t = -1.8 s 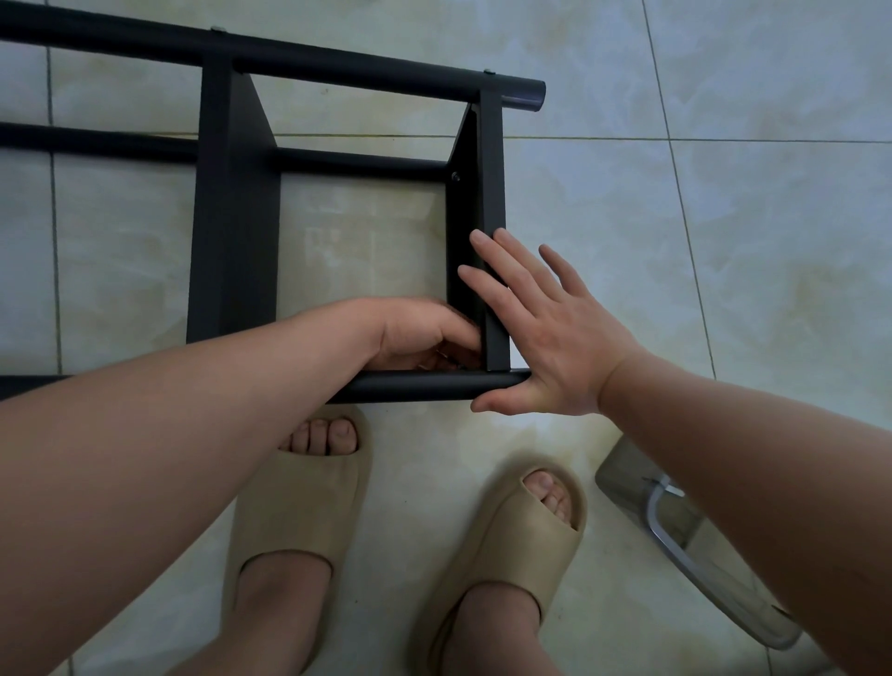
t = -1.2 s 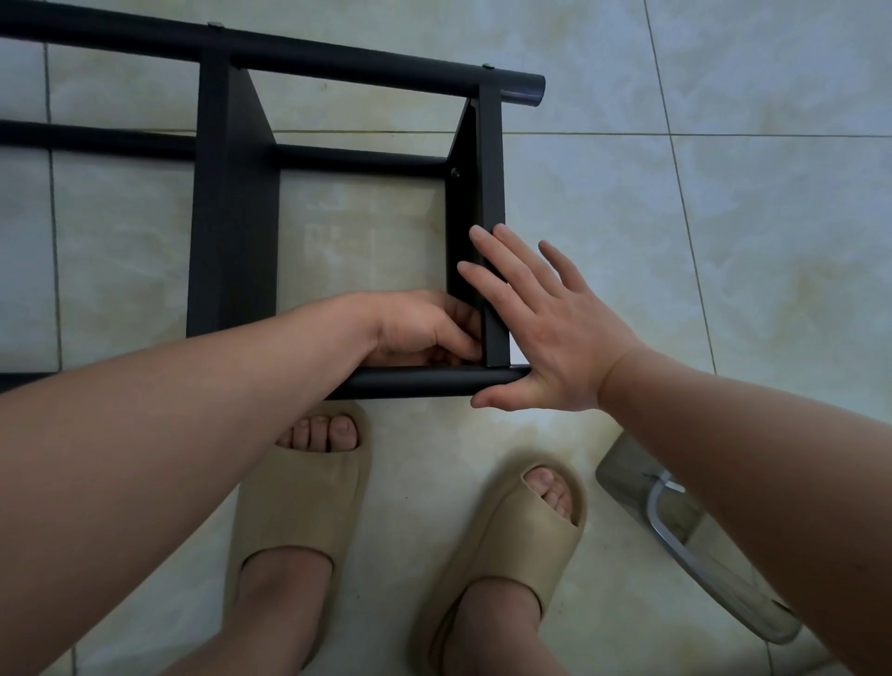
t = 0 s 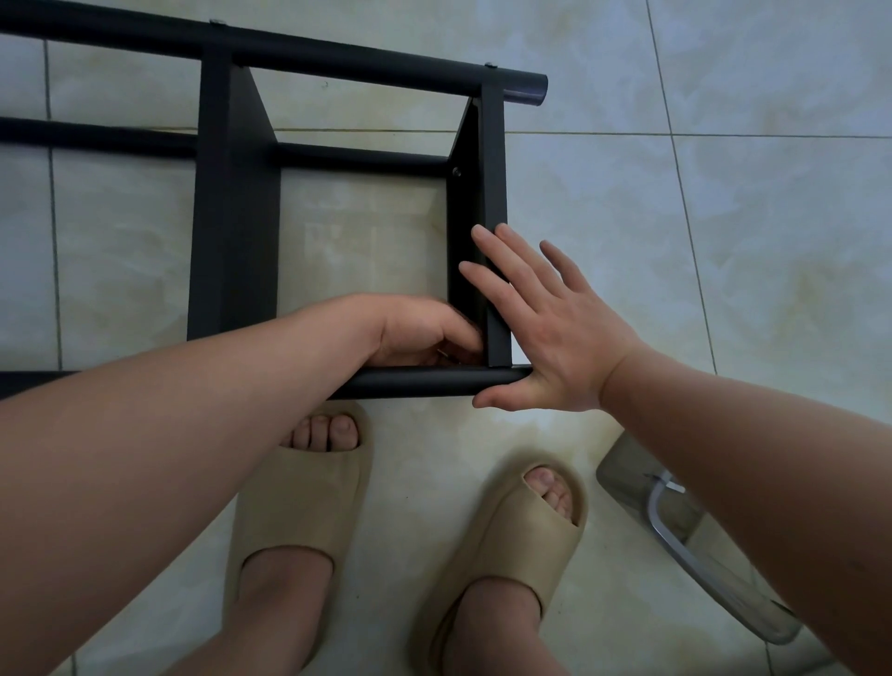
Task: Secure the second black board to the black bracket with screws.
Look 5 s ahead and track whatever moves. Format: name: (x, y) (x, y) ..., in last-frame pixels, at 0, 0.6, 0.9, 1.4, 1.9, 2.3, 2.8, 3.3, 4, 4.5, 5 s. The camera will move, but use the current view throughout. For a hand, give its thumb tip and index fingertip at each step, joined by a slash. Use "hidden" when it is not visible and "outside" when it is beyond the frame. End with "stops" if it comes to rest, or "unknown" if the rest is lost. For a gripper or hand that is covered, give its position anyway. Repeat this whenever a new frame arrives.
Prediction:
black three-tier rack: (236, 219) (234, 217) (235, 218) (235, 218) (235, 218) (234, 217) (235, 217) (235, 217) (233, 216) (235, 215) (253, 207)
left hand: (474, 365)/(491, 369) (470, 362)/(488, 355) (470, 363)/(488, 356) (471, 362)/(477, 361) (470, 363)/(488, 358) (472, 362)/(489, 358) (473, 362)/(494, 355) (469, 363)/(493, 356) (472, 362)/(484, 362) (473, 358)/(489, 354) (428, 361)/(421, 355)
right hand: (467, 390)/(473, 259) (467, 391)/(472, 258) (467, 391)/(472, 258) (467, 391)/(472, 258) (467, 390)/(472, 259) (467, 390)/(472, 259) (467, 391)/(473, 258) (467, 390)/(472, 259) (466, 391)/(473, 261) (467, 392)/(470, 263) (535, 393)/(531, 303)

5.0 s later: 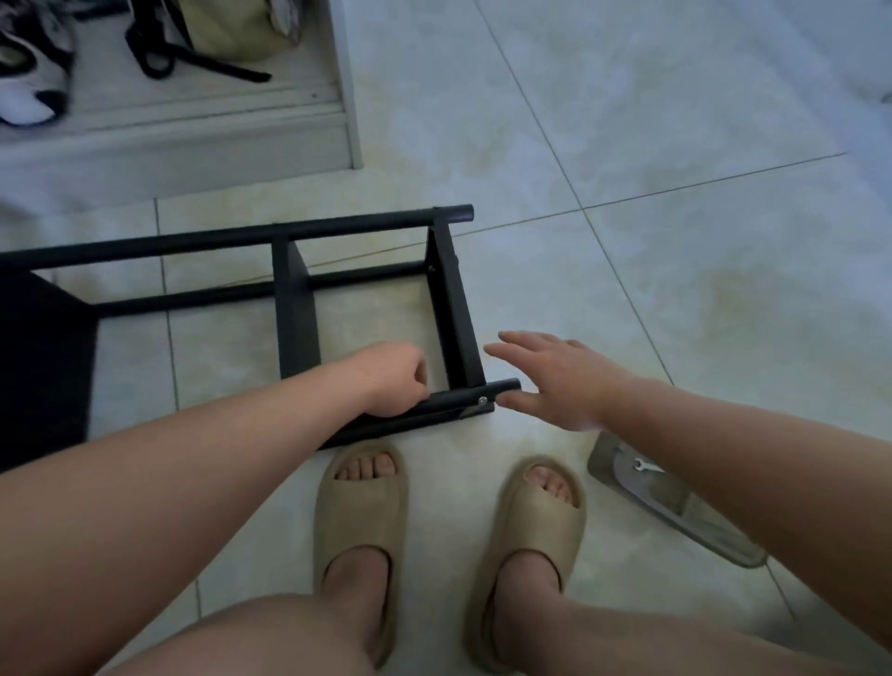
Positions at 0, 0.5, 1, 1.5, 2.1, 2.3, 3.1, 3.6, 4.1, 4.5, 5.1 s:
black three-tier rack: (295, 318) (295, 318) (295, 318) (295, 318) (295, 318) (295, 318) (295, 318) (295, 318) (299, 337) (322, 392) (332, 393)
small silver wrench: (649, 467) (649, 467) (647, 458) (678, 431) (752, 365) (824, 400) (599, 531) (414, 414) (409, 407) (409, 491) (408, 504)
left hand: (428, 387)/(424, 386) (598, 459)/(599, 441) (636, 494)/(617, 474) (633, 493)/(614, 473) (612, 358)/(586, 357) (639, 397)/(623, 387) (555, 513)/(570, 537) (377, 416)/(381, 413) (386, 404)/(381, 410) (382, 495)/(382, 493) (380, 504)/(384, 501)
right hand: (495, 391)/(484, 339) (703, 464)/(692, 435) (661, 484)/(649, 455) (655, 480)/(654, 464) (761, 363)/(768, 358) (828, 387)/(860, 412) (637, 525)/(633, 534) (540, 427)/(525, 410) (503, 430)/(492, 388) (496, 557)/(506, 528) (466, 585)/(476, 466)

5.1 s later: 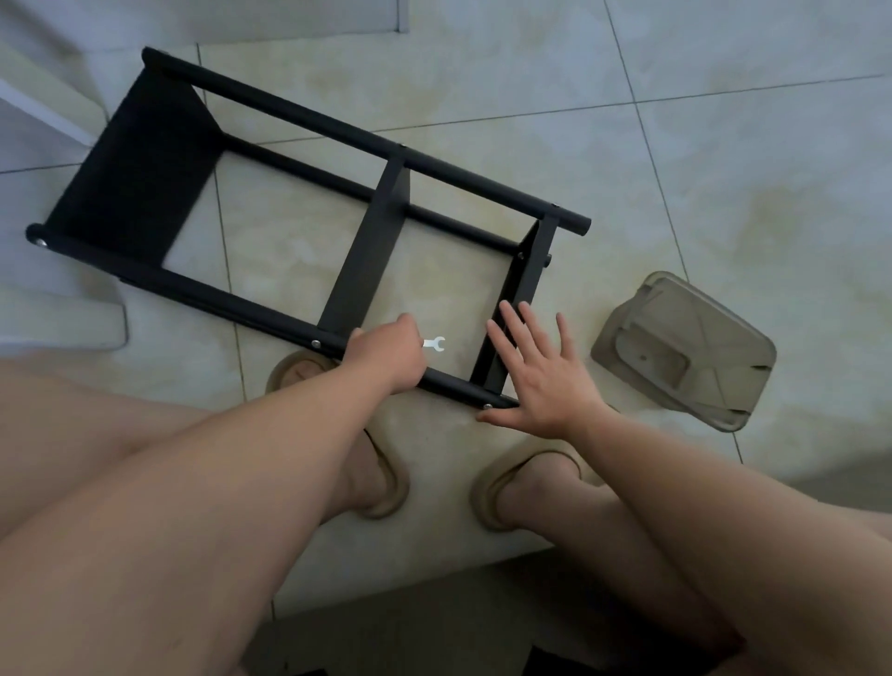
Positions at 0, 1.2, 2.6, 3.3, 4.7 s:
small silver wrench: (431, 344) (484, 361) (490, 349) (483, 362) (478, 369)
left hand: (407, 340)/(410, 341) (479, 354)/(483, 355) (490, 340)/(491, 342) (480, 351)/(485, 353) (468, 365)/(471, 372)

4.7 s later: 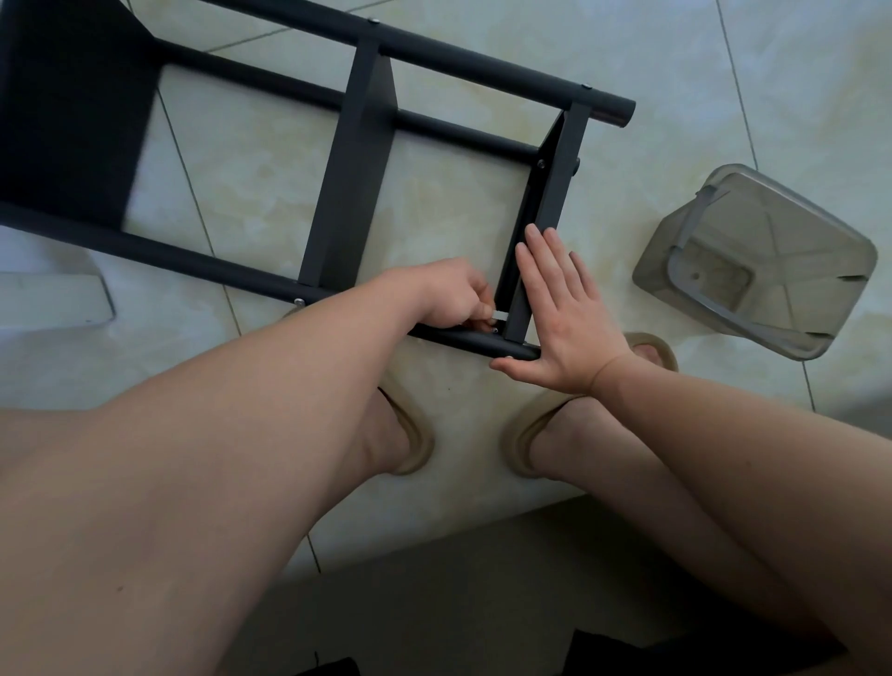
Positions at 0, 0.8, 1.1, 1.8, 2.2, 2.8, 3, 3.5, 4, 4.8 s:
small silver wrench: (499, 315) (505, 306) (509, 285) (504, 289) (504, 288) (505, 297) (506, 301) (502, 306) (500, 313) hidden
left hand: (487, 311)/(491, 320) (502, 297)/(507, 301) (510, 291)/(512, 294) (507, 283)/(508, 289) (505, 289)/(510, 291) (504, 288)/(506, 295) (501, 290)/(506, 296) (493, 295)/(501, 302) (486, 307)/(492, 314) (481, 307)/(489, 305)

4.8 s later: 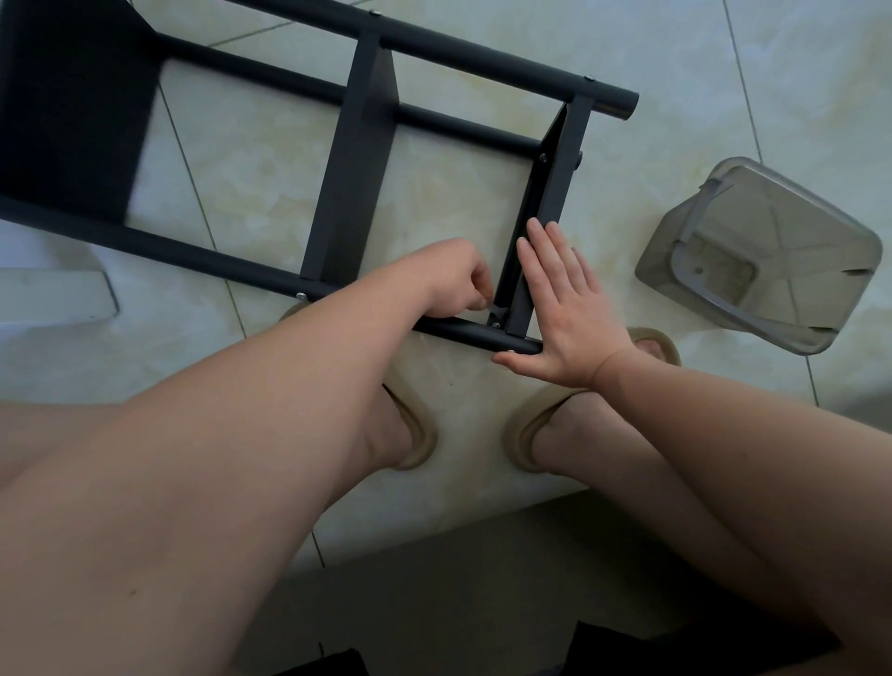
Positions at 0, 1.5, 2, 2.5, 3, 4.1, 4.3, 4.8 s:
small silver wrench: hidden (507, 286) (508, 291) (504, 299) (500, 307) (507, 285) stops
left hand: (483, 302)/(491, 300) (510, 279)/(509, 283) (506, 275)/(509, 286) (498, 280)/(503, 290) (486, 302)/(492, 312) (509, 288)/(508, 284) (507, 281)/(510, 278) (509, 273)/(508, 276)

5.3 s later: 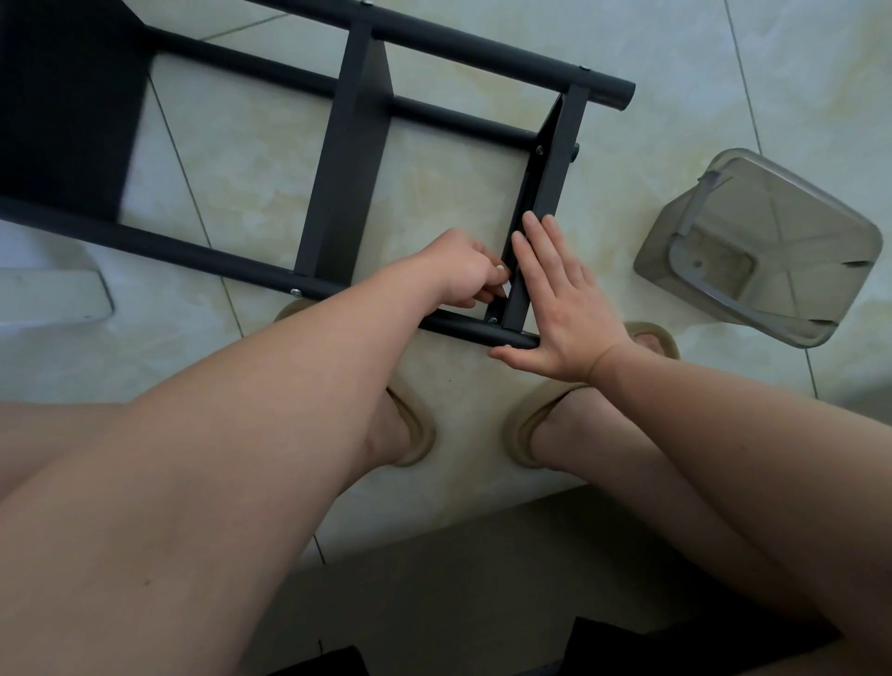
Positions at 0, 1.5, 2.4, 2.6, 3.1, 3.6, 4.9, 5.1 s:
black three-tier rack: (347, 156) (346, 157) (342, 153) (347, 114) (350, 189) (311, 202) (280, 318) (286, 308)
small silver wrench: (505, 283) (499, 294) (484, 296) (464, 185) (490, 4) outside (438, 387) (451, 393)
left hand: (504, 268)/(505, 272) (490, 278)/(494, 289) (463, 297)/(466, 306) (432, 179)/(437, 193) (446, 5)/(452, 5) outside (388, 382)/(396, 380) (407, 382)/(407, 383)
right hand: (488, 338)/(525, 232) (487, 338)/(524, 231) (487, 347)/(515, 230) (521, 270)/(525, 187) (550, 135)/(573, 68) (550, 174)/(591, 75) (486, 513)/(583, 306) (495, 499)/(578, 300)

